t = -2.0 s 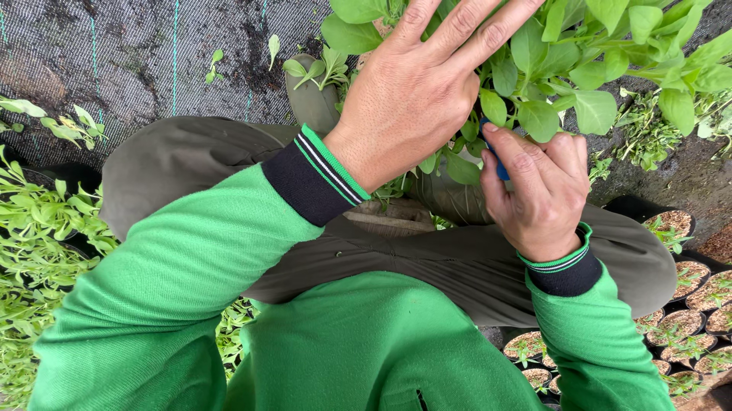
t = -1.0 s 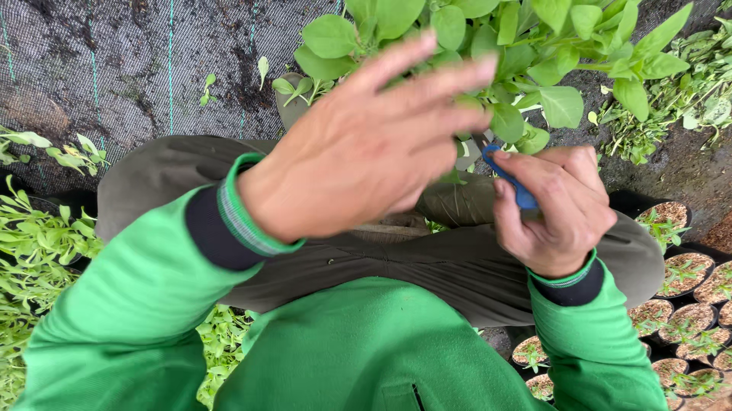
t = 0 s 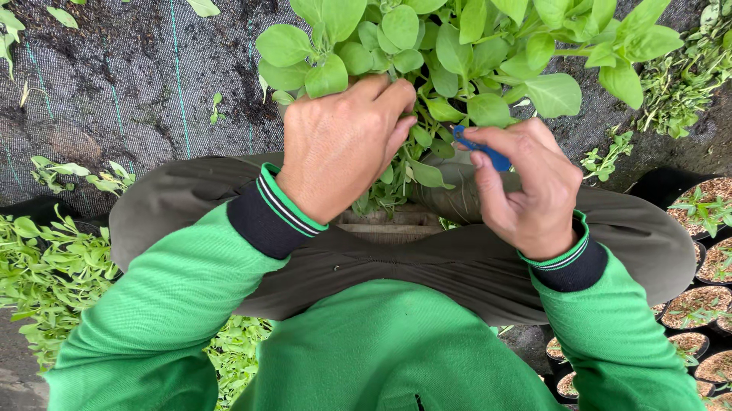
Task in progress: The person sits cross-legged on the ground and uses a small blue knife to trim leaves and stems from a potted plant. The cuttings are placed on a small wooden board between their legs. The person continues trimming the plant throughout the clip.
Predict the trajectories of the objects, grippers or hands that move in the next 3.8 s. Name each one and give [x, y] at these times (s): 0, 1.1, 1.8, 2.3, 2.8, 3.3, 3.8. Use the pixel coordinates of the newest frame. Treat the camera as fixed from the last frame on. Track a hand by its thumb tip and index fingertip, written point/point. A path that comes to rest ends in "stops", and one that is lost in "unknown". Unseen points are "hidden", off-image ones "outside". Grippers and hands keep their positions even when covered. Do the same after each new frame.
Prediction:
small blue knife: [474, 144] [458, 129] [485, 156] [463, 158] [448, 164] [435, 156] [435, 164]
left hand: [415, 126]/[398, 110] [401, 117]/[386, 117] [398, 288]/[382, 259] [403, 138]/[404, 103] [395, 133]/[389, 117] [397, 138]/[386, 123] [391, 126]/[383, 125]
right hand: [477, 149]/[474, 131] [463, 134]/[459, 123] [497, 166]/[490, 149] [469, 168]/[469, 149] [452, 172]/[450, 155] [440, 168]/[434, 148] [438, 174]/[433, 157]

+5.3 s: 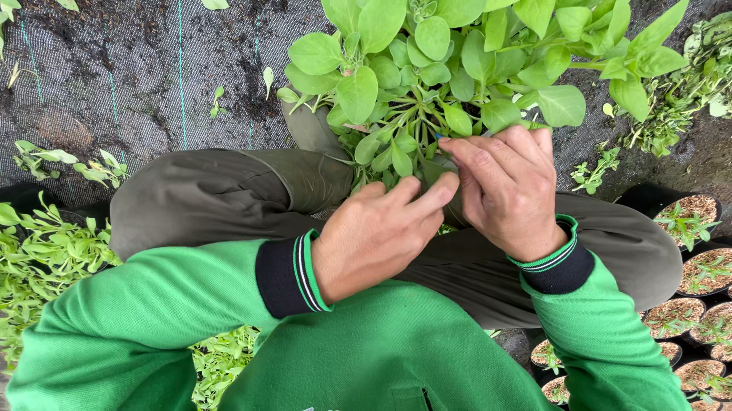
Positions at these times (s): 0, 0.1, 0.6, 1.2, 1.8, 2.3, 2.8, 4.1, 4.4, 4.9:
small blue knife: [440, 140] [441, 137] [479, 152] [512, 199] [390, 210] [409, 175] [395, 249] [457, 101] [482, 112] [418, 144]
leafy potted plant: [448, 78] [448, 78] [448, 78] [448, 78] [470, 92] [479, 90] [465, 72] stops
left hand: [419, 229]/[420, 213] [411, 225]/[411, 200] [407, 234]/[411, 208] [374, 198]/[398, 170] [418, 139]/[431, 116] [424, 119]/[418, 93] [428, 147]/[420, 113] [375, 87]/[371, 82] [333, 80]/[346, 68] [371, 144]/[376, 100]
right hand: [462, 156]/[448, 142] [461, 155]/[448, 139] [493, 165]/[485, 155] [523, 202]/[518, 199] [407, 227]/[394, 227] [413, 170]/[402, 161] [406, 247]/[393, 244] [461, 114]/[457, 93] [484, 124]/[484, 104] [421, 160]/[419, 140]

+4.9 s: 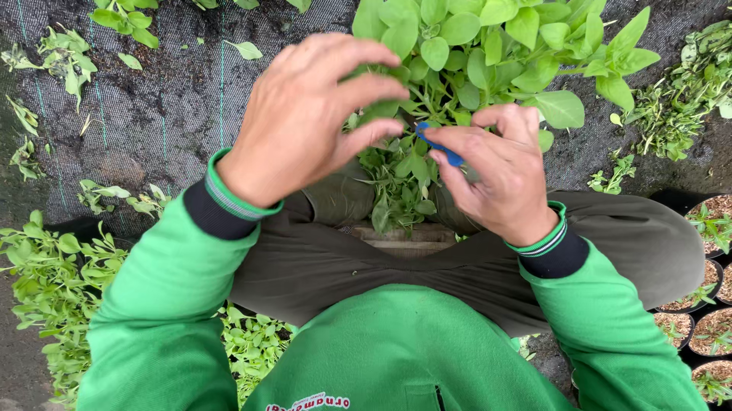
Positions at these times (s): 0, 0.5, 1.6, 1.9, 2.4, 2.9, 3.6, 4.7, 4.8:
small blue knife: [433, 139] [424, 139] [705, 67] [574, 130] [613, 49] [605, 146] [594, 187] [453, 200] [456, 191]
leafy potted plant: [463, 80] [463, 80] [463, 80] [459, 81] [443, 91] [463, 115] [466, 105] [462, 127] [462, 122]
left hand: [395, 136]/[397, 98] [364, 113]/[352, 88] [390, 169]/[388, 161] outside [346, 40]/[376, 56] [397, 117]/[409, 90] [455, 157]/[459, 143] [486, 130]/[479, 124] [489, 127]/[485, 120]
right hand: [437, 154]/[434, 134] [426, 151]/[419, 134] [659, 98]/[717, 70] [593, 139]/[579, 113] [642, 67]/[625, 29] [597, 144]/[610, 148] [602, 197]/[602, 184] [462, 220]/[449, 209] [465, 212]/[452, 200]

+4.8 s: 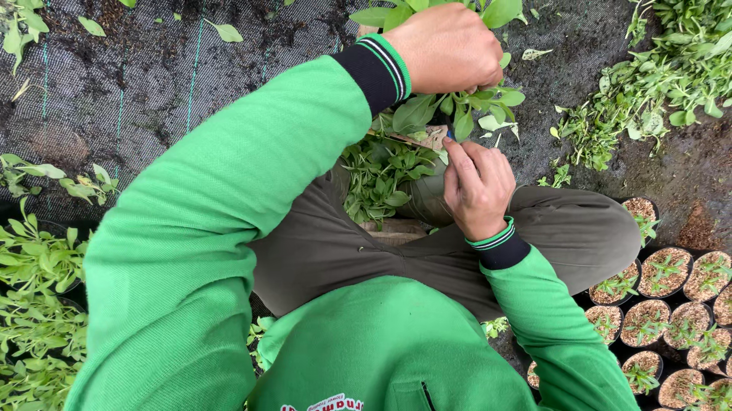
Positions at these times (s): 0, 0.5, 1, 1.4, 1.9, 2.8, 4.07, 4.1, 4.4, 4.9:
small blue knife: [450, 136] [453, 132] [473, 133] [493, 134] [521, 135] [465, 80] [463, 77] [463, 77] [479, 82] [578, 51]
leafy potted plant: [452, 80] [458, 72] [458, 72] [455, 71] [445, 41] stops
left hand: [477, 82]/[473, 76] [491, 72]/[478, 67] [497, 71]/[483, 65] [492, 73]/[479, 71] [456, 70]/[458, 37] [394, 48]/[401, 30] [395, 58]/[394, 53] [395, 57]/[394, 53] [383, 35]/[384, 32] [351, 71]/[324, 69]
right hand: [455, 160]/[448, 140] [456, 135]/[452, 118] [454, 127]/[447, 108] [459, 133]/[452, 119] [524, 134]/[516, 125] [466, 93]/[463, 70] [470, 100]/[464, 75] [471, 100]/[464, 74] [482, 91]/[479, 76] [577, 59]/[580, 42]

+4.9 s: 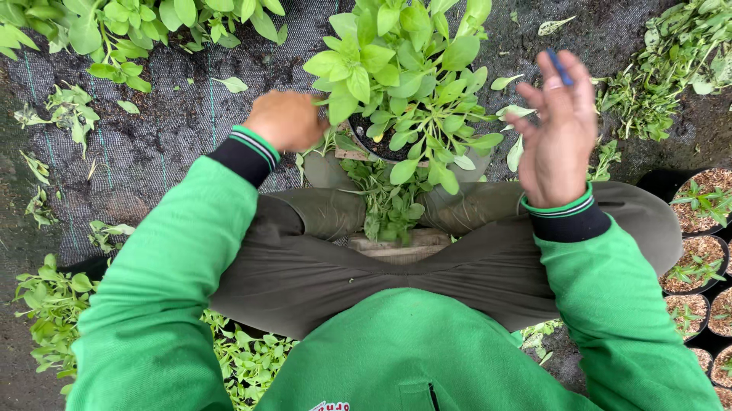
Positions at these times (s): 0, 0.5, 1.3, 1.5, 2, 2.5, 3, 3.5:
small blue knife: [558, 66] [548, 44] [500, 180] [474, 187] [441, 140] [458, 157] [442, 156] [452, 157]
leafy potted plant: [406, 89] [413, 97] [429, 116] stops
left hand: [329, 123]/[307, 123] [331, 145]/[350, 130] [443, 127]/[442, 114] [444, 110]/[438, 98] [443, 95]/[448, 69] [441, 97]/[443, 67] [444, 106]/[444, 65] [443, 105]/[439, 66]
right hand: [554, 79]/[563, 52] [554, 66]/[557, 28] [497, 180]/[503, 173] [480, 192]/[476, 185] [459, 153]/[442, 140] [458, 159]/[453, 149] [442, 163]/[441, 151] [449, 161]/[451, 151]

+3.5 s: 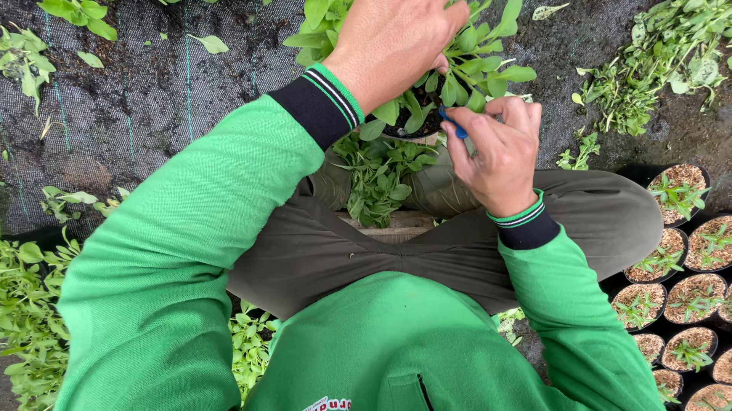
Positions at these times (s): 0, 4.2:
leafy potted plant: [435, 74] [409, 67]
left hand: [443, 65]/[444, 18] [374, 28]/[377, 25]
right hand: [445, 125]/[450, 112] [366, 121]/[371, 114]

